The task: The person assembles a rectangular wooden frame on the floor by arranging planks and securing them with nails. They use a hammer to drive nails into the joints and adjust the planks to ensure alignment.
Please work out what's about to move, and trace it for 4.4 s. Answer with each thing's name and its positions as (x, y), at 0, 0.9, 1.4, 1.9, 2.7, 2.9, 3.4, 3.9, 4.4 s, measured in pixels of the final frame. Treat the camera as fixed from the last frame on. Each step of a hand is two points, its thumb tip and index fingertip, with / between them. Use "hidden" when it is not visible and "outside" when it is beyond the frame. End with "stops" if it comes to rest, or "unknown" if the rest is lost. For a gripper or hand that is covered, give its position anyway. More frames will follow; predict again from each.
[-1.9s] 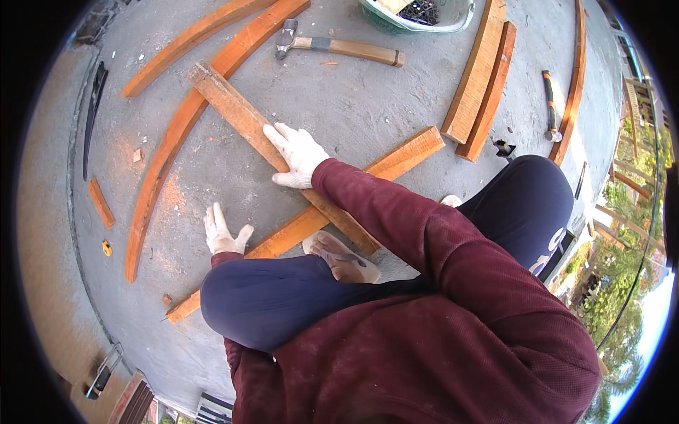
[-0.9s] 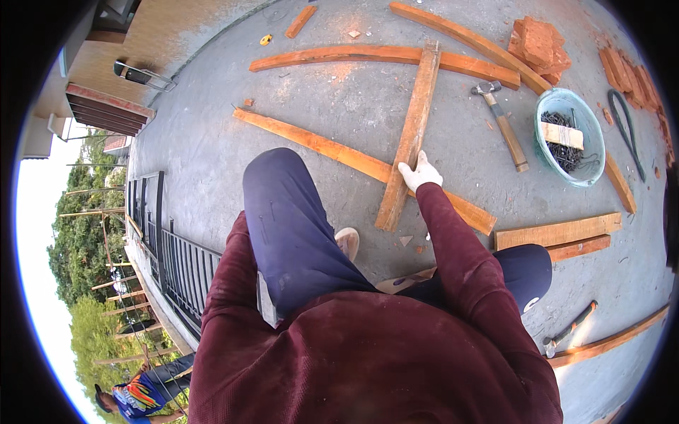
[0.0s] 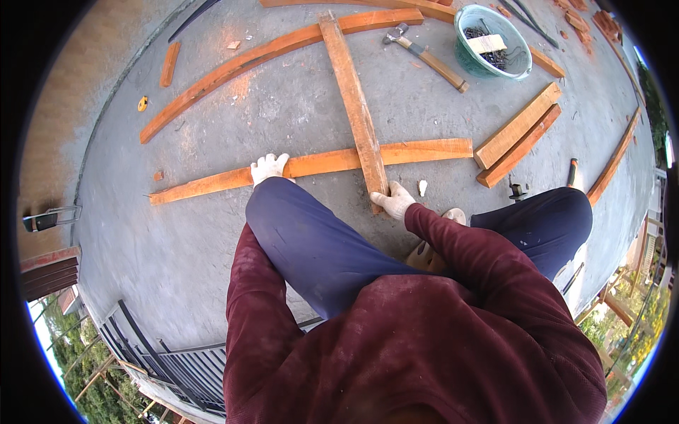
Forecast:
weathered flat wooden plank: (358, 109) (365, 110) (361, 104) (346, 53) (398, 89) (398, 88) (421, 75) (418, 73) (409, 92)
long orange beam with a nail in its end: (313, 164) (317, 200) (320, 200) (300, 205) (368, 189) stops
wooden-handled ball-peen hammer: (426, 58) (426, 58) (426, 58) (426, 58) (426, 58) (426, 58) (424, 61) (470, 74) (530, 81)
left hand: (289, 186)/(283, 157) (303, 215)/(295, 187) (308, 222)/(300, 195) (306, 215)/(296, 189) (367, 156)/(330, 128) (380, 160)/(342, 131) (369, 153)/(341, 129) stops
right hand: (370, 195)/(380, 193) (379, 192)/(389, 195) (382, 200)/(391, 204) (213, 139)/(182, 89) (480, 148)/(499, 129) (484, 148)/(497, 128) (437, 91)/(437, 73) (472, 122)/(463, 111) (534, 92)/(544, 94)

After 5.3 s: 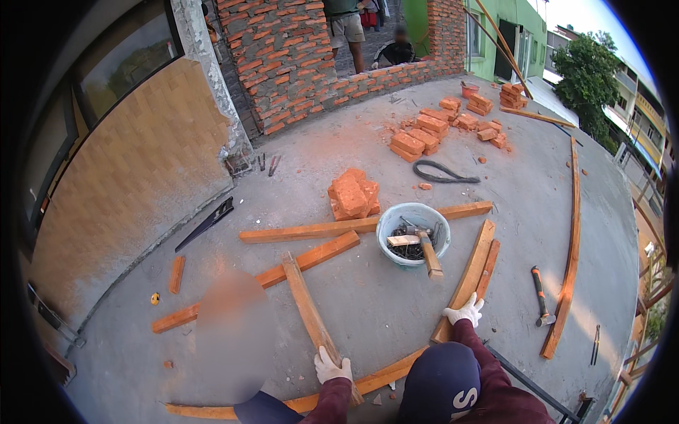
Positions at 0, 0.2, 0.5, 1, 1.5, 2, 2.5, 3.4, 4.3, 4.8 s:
light tan wooden plank: (470, 279) (470, 279) (470, 279) (470, 279) (470, 279) (477, 287) (466, 280) (403, 293) stops
short reddish-brown wooden plank: (485, 281) (485, 281) (479, 283) (470, 292) (517, 291) stops
right hand: (445, 315)/(478, 295) (443, 315)/(476, 294) (442, 312)/(473, 296) (459, 300)/(470, 301) (466, 284)/(488, 271) (472, 299)/(475, 290) (480, 330)/(464, 290) (428, 322)/(420, 300) (410, 322)/(415, 298) (421, 342)/(428, 313)

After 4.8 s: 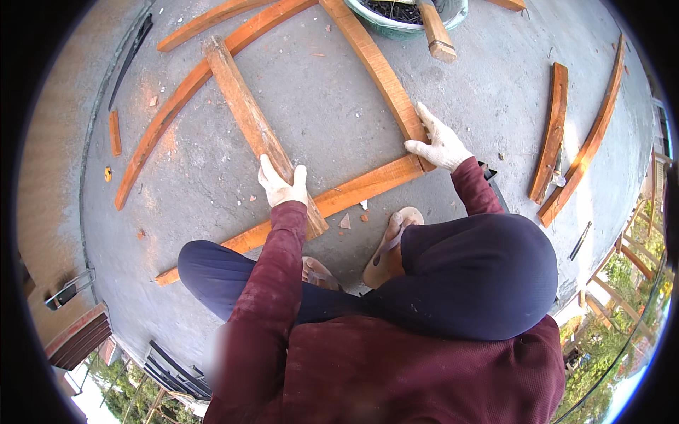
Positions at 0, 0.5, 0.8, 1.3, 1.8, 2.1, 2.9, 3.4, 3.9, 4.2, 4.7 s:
weathered flat wooden plank: (259, 135) (262, 143) (262, 143) (262, 143) (262, 143) (262, 143) (260, 138) (265, 147) (261, 135) (256, 141) (264, 142)
long orange beam with a nail in its end: (267, 230) (267, 230) (274, 234) (259, 241) (264, 246) (263, 243) (263, 243) (263, 243) (263, 243) (233, 271) (255, 251)
light tan wooden plank: (380, 72) (389, 83) (387, 87) (381, 69) (381, 69) (391, 89) (373, 63) (385, 88) (369, 67) (355, 87) (355, 87)
left hand: (302, 169)/(260, 155) (164, 208)/(145, 191) (243, 244)/(226, 222) (262, 249)/(247, 223) (263, 254)/(248, 226) (186, 228)/(178, 212) (303, 190)/(291, 186) (301, 185)/(289, 183) (308, 181)/(290, 179) (302, 184)/(288, 178) (312, 228)/(299, 197)
right hand: (409, 145)/(421, 104) (422, 177)/(420, 128) (421, 177)/(427, 129) (422, 175)/(428, 127) (422, 176)/(428, 128) (427, 167)/(432, 125) (413, 142)/(427, 118) (412, 135)/(424, 113) (413, 140)/(430, 108) (369, 205)/(348, 173) (371, 195)/(355, 172)

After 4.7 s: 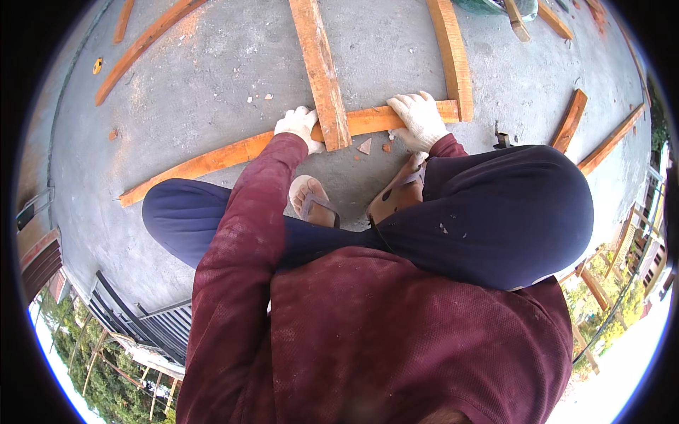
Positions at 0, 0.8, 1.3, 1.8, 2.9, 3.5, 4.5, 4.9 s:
weathered flat wooden plank: (317, 51) (317, 51) (317, 51) (317, 51) (317, 51) (317, 51) (317, 51) (308, 37)
long orange beam with a nail in its end: (272, 142) (245, 146) (285, 142) (283, 147) (290, 134) (290, 131) (282, 136) (249, 146)
light tan wooden plank: (451, 40) (451, 40) (451, 40) (451, 40) (452, 28) (451, 27) (439, 15) (447, 25)
left hand: (321, 148)/(315, 114) (165, 101)/(137, 83) (206, 146)/(201, 169) (230, 137)/(210, 157) (265, 158)/(248, 119) (267, 151)/(260, 123) (192, 94)/(187, 75) (315, 79)/(291, 79)
right hand: (396, 129)/(390, 102) (403, 128)/(391, 100) (406, 125)/(395, 96) (407, 127)/(397, 98) (459, 115)/(467, 83) (455, 128)/(461, 96) (438, 129)/(448, 95) (362, 140)/(348, 106)

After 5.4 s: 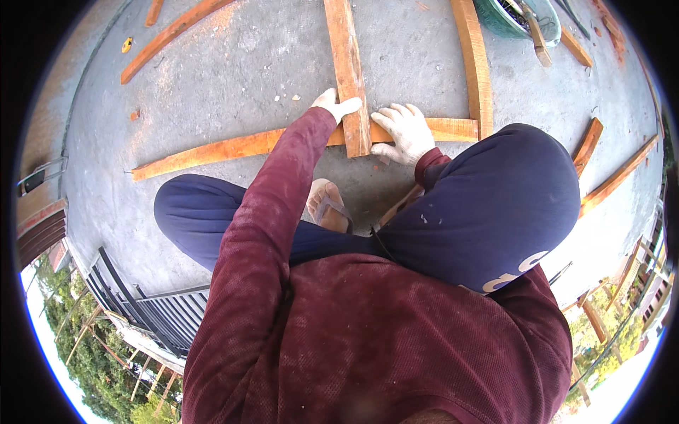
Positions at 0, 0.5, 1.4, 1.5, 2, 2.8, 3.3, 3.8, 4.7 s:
weathered flat wooden plank: (346, 57) (348, 62) (343, 41) (348, 41) (340, 38) (338, 44) (334, 35) stops
long orange beam with a nail in its end: (279, 140) (281, 140) (295, 135) stops
wooden-handled ball-peen hammer: (536, 35) (536, 35) (536, 35) (536, 35) (536, 35) (536, 35) (528, 40) (532, 10) (544, 39)
light tan wooden plank: (474, 55) (474, 55) (474, 55) (474, 55) (471, 34) (477, 56) stops
left hand: (359, 101)/(347, 94) (356, 100)/(343, 95) (361, 73)/(317, 61) (366, 75)/(323, 60) (359, 75)/(324, 61) (351, 63)/(324, 57) (349, 72)/(319, 65) (353, 72)/(326, 65) (353, 73)/(325, 67)
right hand: (376, 149)/(377, 113) (377, 152)/(380, 115) (426, 114)/(430, 83) (465, 87)/(472, 58) (468, 107)/(491, 84) (519, 94)/(505, 81) (518, 18)/(528, 12) (529, 31)/(527, 20) (505, 15)/(506, 16)

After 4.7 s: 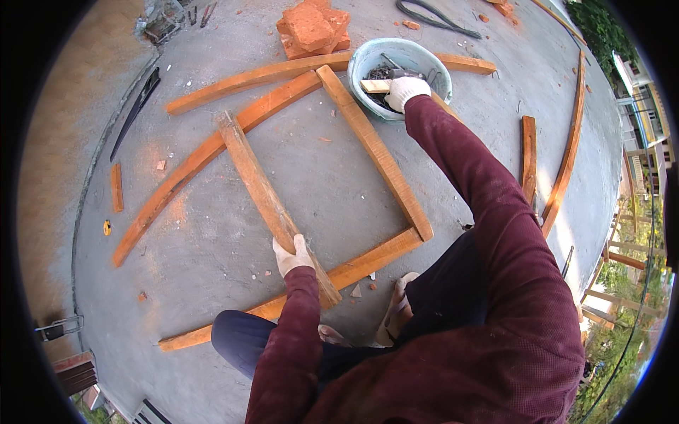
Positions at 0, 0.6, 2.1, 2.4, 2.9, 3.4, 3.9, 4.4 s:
weathered flat wooden plank: (271, 207) (276, 204) (288, 236) stops
wooden-handled ball-peen hammer: (435, 98) hidden (446, 65) (511, 171) (381, 313) (370, 316) (367, 319) (365, 307)
left hand: (298, 235)/(275, 236) (300, 234)/(276, 233) (261, 287)/(262, 282) (319, 284)/(319, 278) (316, 272)/(316, 267) (319, 268)/(320, 255) (318, 268)/(318, 258) (318, 281)/(318, 277)
right hand: (393, 96)/(395, 94) (407, 53)/(406, 58) (456, 77)/(457, 81) (503, 163)/(479, 108) (374, 315)/(377, 317) (359, 318)/(364, 321) (356, 319)/(362, 322) (359, 329)/(361, 313)

